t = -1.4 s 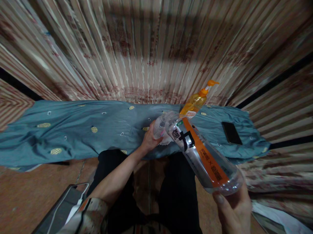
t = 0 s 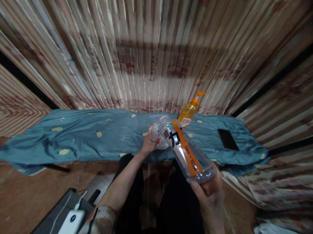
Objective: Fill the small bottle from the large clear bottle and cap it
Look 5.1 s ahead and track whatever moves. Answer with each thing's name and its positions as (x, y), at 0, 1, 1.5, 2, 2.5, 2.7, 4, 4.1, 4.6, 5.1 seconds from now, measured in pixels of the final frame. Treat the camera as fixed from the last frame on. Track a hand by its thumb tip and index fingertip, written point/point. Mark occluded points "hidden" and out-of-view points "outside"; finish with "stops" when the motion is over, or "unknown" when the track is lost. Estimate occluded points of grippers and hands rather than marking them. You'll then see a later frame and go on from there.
large clear bottle with orange label: (187, 152) (190, 157) (191, 158) (191, 158) (192, 158) (193, 160) (196, 156) stops
right hand: (190, 177)/(206, 160) (194, 182)/(210, 166) unknown

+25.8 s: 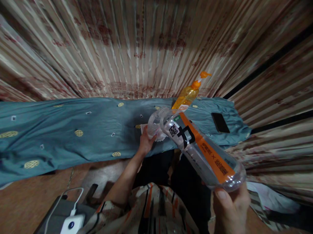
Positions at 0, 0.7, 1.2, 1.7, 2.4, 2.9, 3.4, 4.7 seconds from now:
right hand: (212, 183)/(225, 163) (210, 182)/(222, 160) (213, 182)/(222, 158) (217, 185)/(218, 161) (214, 180)/(213, 168) (216, 176)/(224, 155) (216, 174)/(225, 154) (216, 175)/(228, 154)

